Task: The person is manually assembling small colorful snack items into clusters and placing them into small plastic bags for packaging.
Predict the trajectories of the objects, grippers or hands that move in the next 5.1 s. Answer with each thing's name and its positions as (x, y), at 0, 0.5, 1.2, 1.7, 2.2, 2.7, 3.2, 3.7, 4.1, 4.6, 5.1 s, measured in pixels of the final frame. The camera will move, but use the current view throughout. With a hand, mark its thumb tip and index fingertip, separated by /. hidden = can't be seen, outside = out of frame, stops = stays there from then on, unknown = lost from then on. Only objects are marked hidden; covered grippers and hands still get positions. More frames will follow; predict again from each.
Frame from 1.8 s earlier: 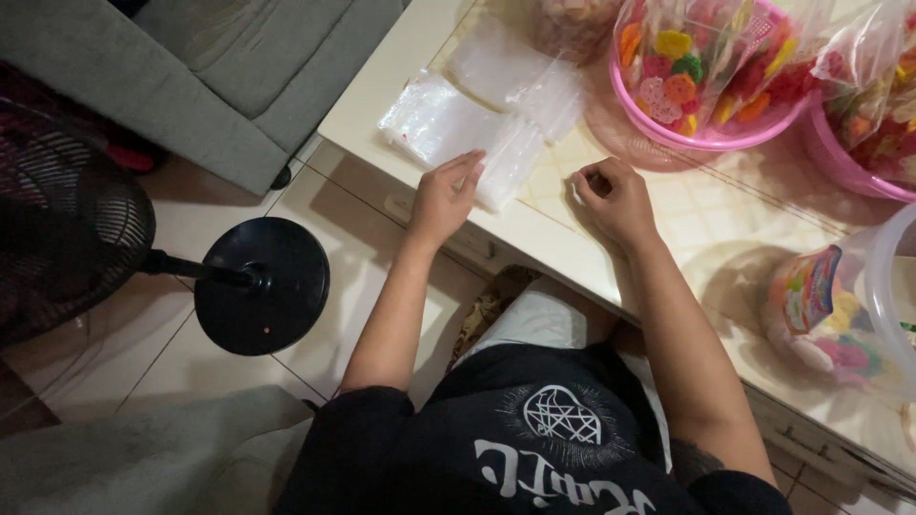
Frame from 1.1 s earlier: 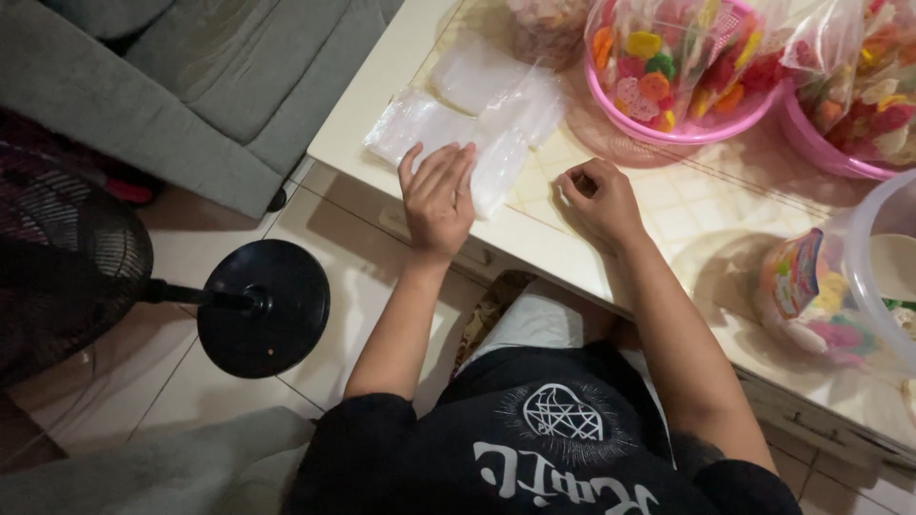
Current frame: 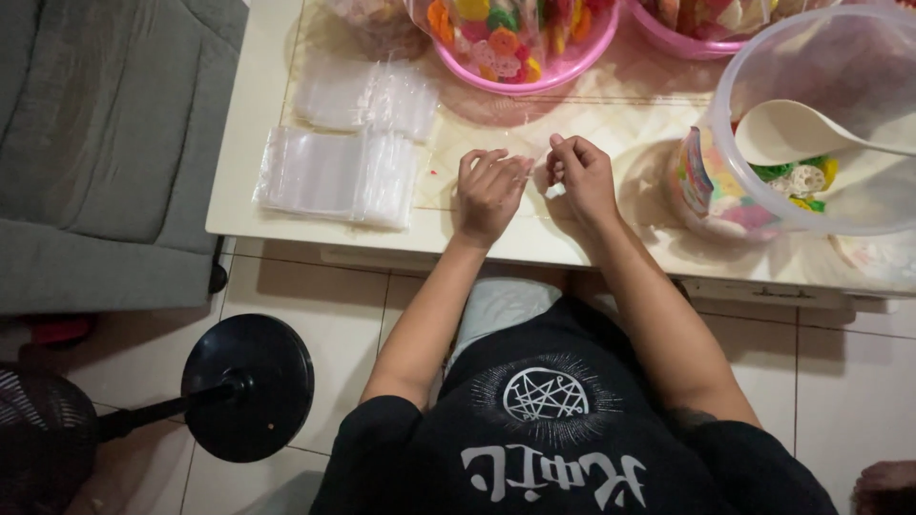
small clear plastic bag: (527, 160) (530, 159) (515, 173) (521, 184) (530, 174) (531, 181) (531, 186) (511, 195) (484, 204) (493, 161) (523, 150)
clear plastic bucket with colorful label: (801, 136) (801, 136) (801, 136) (801, 136) (801, 136) (801, 136) (801, 136) (801, 136) (801, 136) (820, 138) (787, 129)
left hand: (534, 166)/(527, 163) (531, 166)/(526, 164) (515, 183)/(527, 147) (536, 204)/(541, 148) (549, 190)/(526, 128) (515, 213)/(524, 128) (540, 237)/(531, 146) (522, 233)/(520, 153) (503, 244)/(510, 181) (519, 199)/(495, 125) (547, 182)/(516, 121)
right hand: (554, 136)/(553, 160) (564, 130)/(557, 156) (513, 180)/(513, 173) (536, 188)/(520, 170) (554, 149)/(558, 137) (544, 153)/(546, 145) (519, 193)/(523, 161) (504, 203)/(506, 183) (491, 238)/(475, 199) (659, 134)/(724, 77) (668, 141)/(683, 132)

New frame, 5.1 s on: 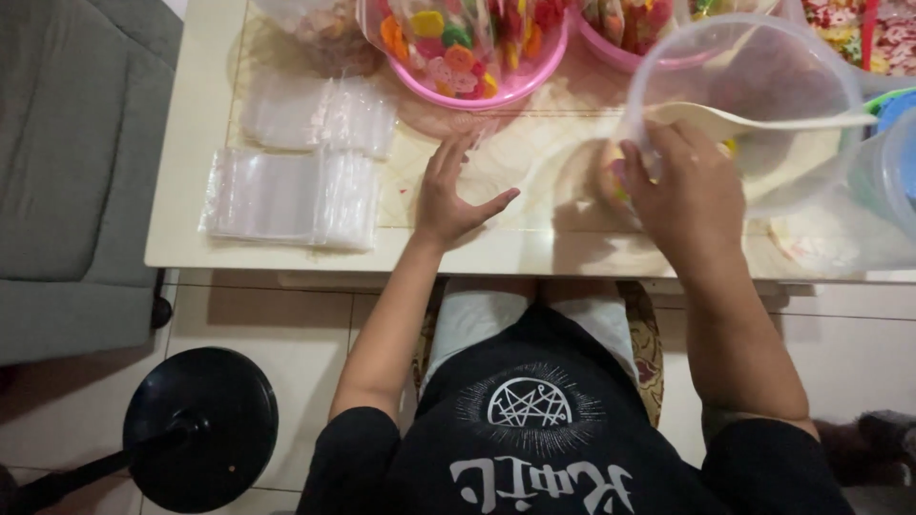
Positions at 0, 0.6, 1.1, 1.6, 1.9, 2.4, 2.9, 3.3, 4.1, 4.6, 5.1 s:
clear plastic bucket with colorful label: (727, 132) (666, 127) stops
white plastic rice spoon: (737, 122) (691, 111) (710, 111) (675, 151) (662, 159) (652, 140) (645, 62) (585, 69) (641, 146) (691, 95) (567, 107)
green round cracker: hidden hidden (700, 154) (700, 154) (679, 168) (636, 141) (591, 74) (452, 188) (463, 187) (461, 191) (453, 198)
white round cracker: hidden hidden hidden hidden hidden hidden hidden hidden (599, 155) (632, 101) (471, 190)
left hand: (514, 191)/(479, 132) (519, 191)/(486, 133) (517, 176)/(482, 121) (520, 177)/(482, 121) (517, 174)/(478, 117) (512, 173)/(473, 117) (506, 185)/(462, 123) stops
right hand: (627, 147)/(640, 138) (709, 93)/(737, 54) (754, 100)/(755, 113) (697, 149)/(720, 145) (673, 160)/(692, 162) (679, 142)/(699, 162) (677, 68)/(701, 79) (606, 86)/(621, 75) (660, 145)/(684, 156) (726, 101)/(748, 120) (591, 112)/(623, 120)

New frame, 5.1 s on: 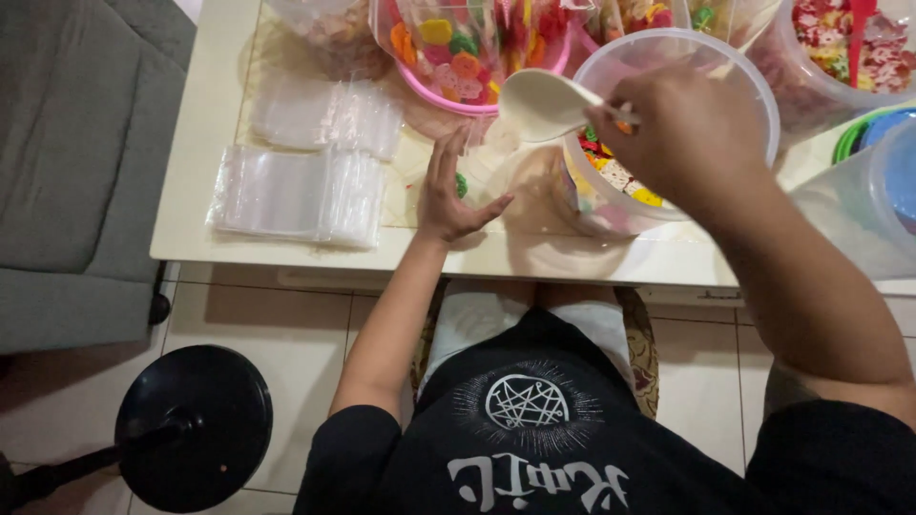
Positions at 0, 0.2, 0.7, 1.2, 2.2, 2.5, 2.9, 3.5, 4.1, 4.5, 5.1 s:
white plastic rice spoon: (570, 107) (601, 66) (655, 157) (645, 151) (668, 101) (646, 159) (643, 162) (655, 73) (680, 78) (635, 171) (634, 159)
white round cracker: hidden hidden (623, 173) (595, 158) (467, 180) (468, 179) (470, 178) (467, 181) hidden hidden hidden
yellow round cracker: hidden hidden hidden hidden hidden hidden (595, 168) (590, 87) (469, 181) stops
right hand: (592, 114)/(623, 123) (643, 86)/(650, 85) (674, 153)/(701, 158) (668, 150)/(697, 161) (697, 102)/(725, 96) (668, 156)/(695, 163) (661, 162)/(696, 172) (687, 82)/(715, 90) (710, 94)/(751, 83) (644, 173)/(671, 182) (649, 157)/(681, 170)

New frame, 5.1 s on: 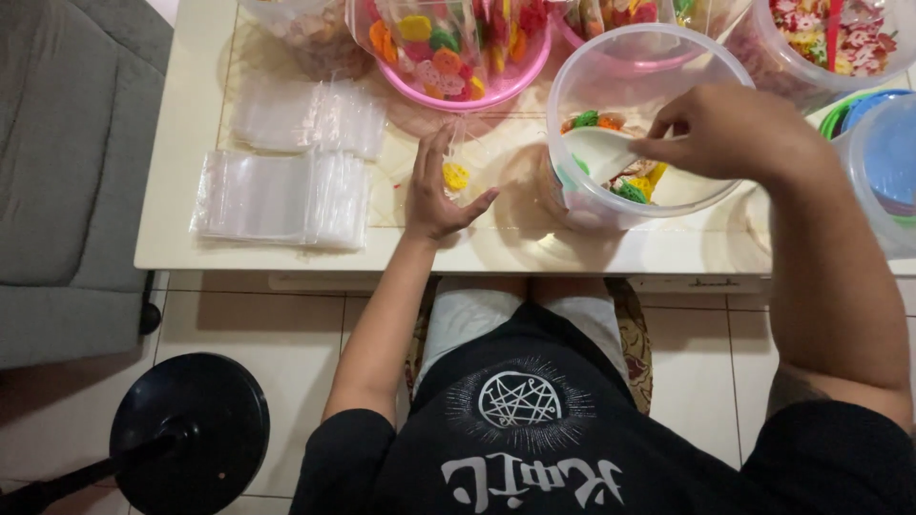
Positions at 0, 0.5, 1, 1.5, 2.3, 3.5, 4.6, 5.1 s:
small clear plastic bag: (468, 160) (466, 163) (453, 157) (439, 190) (444, 184) (465, 159) (447, 166) (442, 167)
clear plastic bucket with colorful label: (648, 129) (648, 129) (648, 129) (642, 133) (702, 133) stops
white plastic rice spoon: (615, 150) (614, 66) (646, 66) (718, 151) stops
green round cracker: hidden hidden hidden (456, 211) (468, 216) (486, 188) (487, 182) (474, 181)
white round cracker: hidden hidden hidden (430, 194) (440, 214) hidden (456, 191) (451, 195)
white round cracker: hidden hidden hidden (431, 181) (437, 202) (442, 174) (445, 184) (442, 188)
yellow round cracker: (455, 176) (453, 177) (435, 175) (434, 171) (439, 188) (453, 165) (434, 170) (431, 177)
green round cracker: (577, 166) (554, 85) (446, 176) (435, 161) (450, 183) (459, 152) (422, 154) (413, 156)
left hand: (498, 188)/(452, 125) (495, 189)/(449, 127) (478, 180)/(435, 123) (367, 149)/(451, 119) (377, 139)/(451, 118) (482, 179)/(469, 150) (405, 139)/(450, 137) (437, 157)/(438, 142)
right hand: (631, 147)/(663, 160) (642, 73)/(669, 73) (679, 85)/(712, 79) (566, 231)/(583, 203) (593, 184)/(617, 170) (483, 185)/(484, 167) (491, 182)/(483, 171) (483, 192)/(479, 169)

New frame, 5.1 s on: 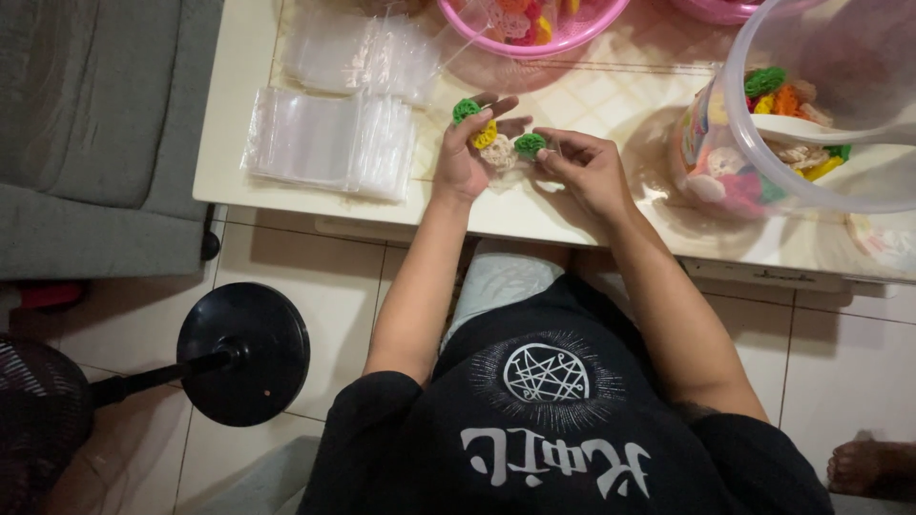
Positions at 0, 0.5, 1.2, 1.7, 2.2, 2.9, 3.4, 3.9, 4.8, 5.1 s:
small clear plastic bag: (497, 126) (498, 129) (502, 134) (505, 134) (506, 133) (507, 131) (515, 148) (515, 157) (528, 151) (524, 145)
green round cracker: (530, 145) (528, 152) (533, 158) (536, 154) (534, 156) (530, 157) (529, 182) hidden hidden hidden
white round cracker: (502, 157) (502, 164) (509, 174) (511, 171) (509, 173) (507, 175) (500, 189) hidden hidden hidden
white round cracker: (494, 149) (495, 154) (500, 162) (504, 158) (502, 161) (501, 162) (500, 175) hidden hidden hidden
yellow round cracker: (484, 136) (487, 136) (492, 144) (497, 139) (497, 143) (498, 142) (503, 155) hidden hidden hidden
green round cracker: (467, 112) (470, 115) (477, 127) (490, 121) (486, 125) (486, 119) (503, 133) (504, 140) (505, 151) (498, 157)
left hand: (492, 114)/(496, 97) (496, 108)/(495, 102) (463, 100)/(501, 102) (481, 110)/(503, 97) (462, 100)/(496, 102) (508, 111)/(515, 123) (505, 110)/(524, 113) (561, 201)/(500, 87) (557, 194)/(534, 92) (548, 185)/(539, 104)
right hand: (538, 157)/(536, 131) (542, 147)/(541, 131) (537, 155)/(541, 138) (530, 156)/(532, 136) (533, 162)/(536, 137) (537, 151)/(538, 137) (562, 129)/(553, 122) (548, 133)/(549, 137) (546, 133)/(560, 139) (557, 152)/(558, 127)

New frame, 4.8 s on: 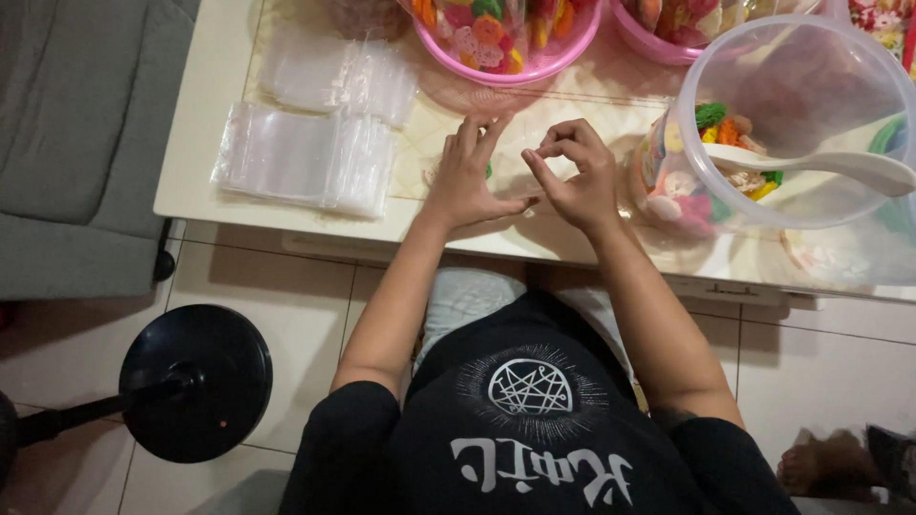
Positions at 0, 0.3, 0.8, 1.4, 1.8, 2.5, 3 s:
small clear plastic bag: (507, 169) (503, 163) (505, 155) (517, 152) stops
clear plastic bucket with colorful label: (780, 133) (780, 133) (780, 139) (721, 127) stops
white plastic rice spoon: (807, 163) (807, 163) (807, 163) (702, 156) (712, 119) (725, 144) (728, 150)
left hand: (534, 210)/(513, 114) (526, 201)/(516, 125) (528, 185)/(504, 123) (539, 185)/(516, 115) stops
right hand: (524, 152)/(537, 158) (537, 169)/(537, 145) (673, 161)/(720, 198) (704, 140)/(742, 159) (710, 109)/(746, 116) (725, 147)/(752, 152) (728, 151)/(750, 147)

